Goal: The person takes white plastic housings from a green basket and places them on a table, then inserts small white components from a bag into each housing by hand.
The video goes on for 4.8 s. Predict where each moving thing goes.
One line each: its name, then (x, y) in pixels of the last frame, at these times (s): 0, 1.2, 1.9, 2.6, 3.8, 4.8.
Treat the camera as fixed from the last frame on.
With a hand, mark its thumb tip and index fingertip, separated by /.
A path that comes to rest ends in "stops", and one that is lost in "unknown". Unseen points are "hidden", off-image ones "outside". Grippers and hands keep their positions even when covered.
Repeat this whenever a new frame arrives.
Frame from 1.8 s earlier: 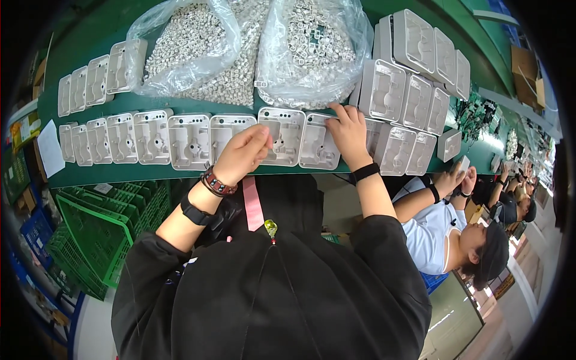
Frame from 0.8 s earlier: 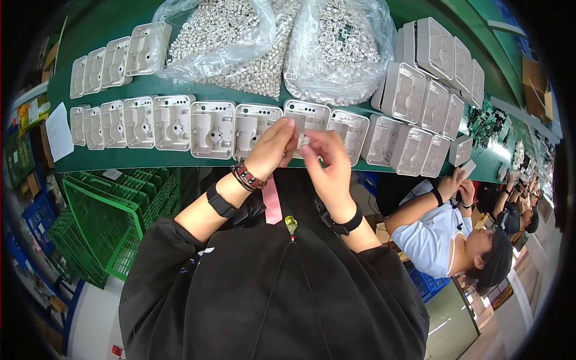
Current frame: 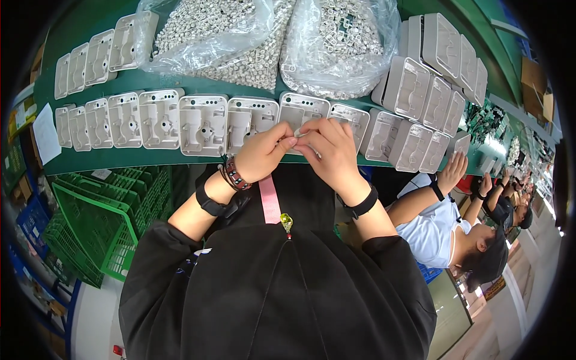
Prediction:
handful of small white components: hidden (246, 157) (236, 150) (218, 144) (173, 160) (140, 153)
left hand: (293, 140)/(288, 140) (234, 121)/(257, 136) (252, 156)/(244, 151) (223, 144)/(218, 138) (178, 131)/(188, 148) (140, 127)/(152, 127)
right hand: (302, 147)/(304, 143) (257, 153)/(258, 140) (261, 151)/(261, 147) (269, 109)/(265, 104) (181, 160)/(177, 155) (227, 103)/(226, 100)

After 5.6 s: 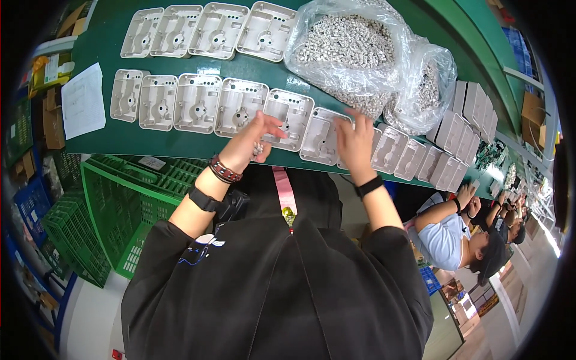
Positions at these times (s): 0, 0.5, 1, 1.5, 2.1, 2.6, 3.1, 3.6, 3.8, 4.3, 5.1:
handful of small white components: (258, 148) (270, 162) hidden hidden hidden hidden hidden (250, 135) (276, 141) hidden hidden
small white plastic button: hidden hidden hidden hidden (291, 110) (281, 133) hidden hidden hidden hidden hidden
left hand: (259, 111)/(279, 124) (271, 117)/(297, 125) (269, 102)/(293, 120) (260, 92)/(287, 109) (278, 108)/(282, 112) (279, 139)/(274, 134) (240, 96)/(250, 106) (236, 95)/(268, 109) (260, 98)/(293, 111) (336, 150)/(337, 145) (197, 129)/(195, 115)
right hand: (333, 131)/(332, 123) (277, 160)/(280, 154) (274, 140)/(275, 134) (264, 134)/(266, 121) (292, 114)/(293, 102) (286, 136)/(286, 131) (300, 106)/(303, 103) (295, 121)/(292, 109) (282, 145)/(279, 131) (343, 154)/(344, 143) (261, 94)/(264, 92)

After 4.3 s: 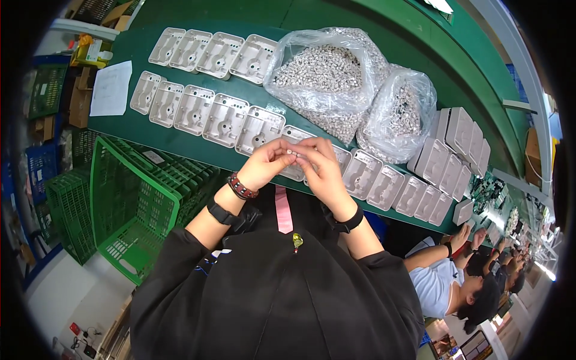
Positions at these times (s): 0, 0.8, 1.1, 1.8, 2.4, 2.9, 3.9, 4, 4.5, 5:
handful of small white components: hidden hidden (175, 122) (190, 112) hidden hidden hidden hidden hidden hidden
white plastic housing: (146, 92) (146, 92) (146, 92) (146, 92) (146, 92) (146, 92) (152, 102) (151, 104) (141, 101) (141, 101)
left hand: (292, 156)/(295, 154) (192, 131)/(192, 119) (179, 129)/(182, 116) (187, 117)/(186, 111) (188, 125)/(194, 110) (176, 120)/(183, 105) (160, 104)/(144, 91) (159, 105)/(144, 92) (177, 92)/(163, 77) (208, 98)/(227, 102)
right hand: (297, 160)/(297, 149) (247, 112)/(249, 110) (248, 113)/(249, 110) (251, 113)/(252, 109) (186, 126)/(184, 119) (188, 139)/(186, 134) (291, 69)/(292, 62) (320, 75)/(322, 69) (346, 76)/(347, 74) (258, 82)/(255, 79)

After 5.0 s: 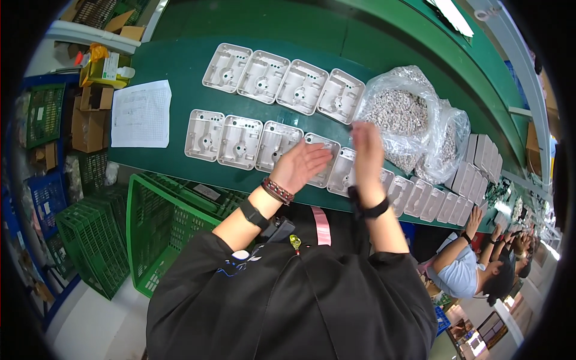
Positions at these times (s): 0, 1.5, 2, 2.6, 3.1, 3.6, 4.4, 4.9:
handful of small white components: hidden (288, 150) (303, 148) (290, 154) (285, 155) (286, 161) (287, 170) (274, 180)
left hand: (309, 141)/(324, 144) (288, 127)/(293, 136) (302, 127)/(312, 132) (285, 124)/(295, 143) (284, 123)/(291, 135) (294, 133)/(300, 144) (291, 154)/(292, 160) (287, 181)/(285, 179)
right hand: (363, 130)/(358, 126) (409, 116)/(414, 116) (303, 157)/(308, 152) (301, 160)/(302, 158) (291, 157)/(296, 155) (298, 151)/(304, 150) (307, 151)/(307, 147) (295, 179)/(293, 179)

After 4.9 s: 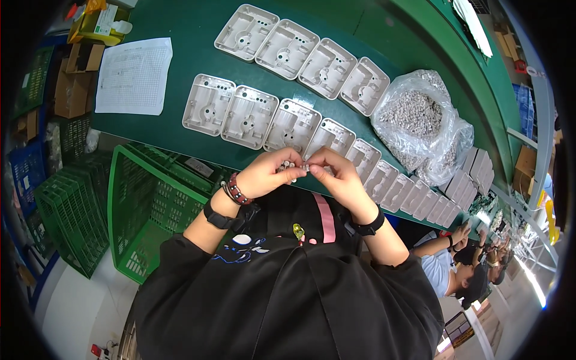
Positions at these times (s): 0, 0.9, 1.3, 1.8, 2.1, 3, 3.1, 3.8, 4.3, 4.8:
handful of small white components: (287, 166) (245, 142) (185, 127) (209, 129) (225, 136) (175, 133) (177, 135) (288, 133) (337, 118) (313, 102)
left hand: (304, 170)/(299, 166) (255, 142)/(255, 138) (197, 121)/(201, 119) (226, 128)/(220, 121) (241, 134)/(231, 129) (178, 127)/(175, 120) (180, 126)/(177, 119) (289, 139)/(282, 127) (353, 124)/(348, 107) (321, 102)/(320, 90)
right hand: (311, 167)/(308, 167) (266, 144)/(267, 136) (266, 99)/(267, 97) (249, 125)/(246, 114) (240, 131)/(239, 122) (232, 87)/(229, 82) (231, 87)/(227, 83) (295, 137)/(296, 127) (374, 116)/(377, 114) (369, 76)/(370, 77)

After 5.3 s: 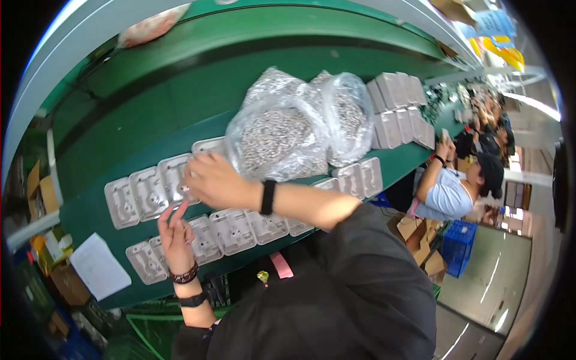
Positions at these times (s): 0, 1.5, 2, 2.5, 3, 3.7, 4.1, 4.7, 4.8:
handful of small white components: hidden (177, 239) (170, 235) (174, 230) (164, 238) (142, 258) hidden hidden hidden
left hand: (174, 222)/(169, 208) (186, 231)/(180, 227) (175, 232)/(170, 228) (179, 234)/(167, 221) (174, 237)/(155, 221) (146, 252)/(142, 250) (139, 248)/(146, 246) (134, 237)/(167, 234) (130, 241)/(154, 232)
right hand: (195, 194)/(188, 187) (192, 210)/(186, 207) (188, 158)/(189, 156) (179, 186)/(170, 184) (170, 233)/(165, 232) (158, 167)/(159, 166) (162, 169)/(161, 169) (163, 244)/(158, 245) (154, 237)/(148, 236)

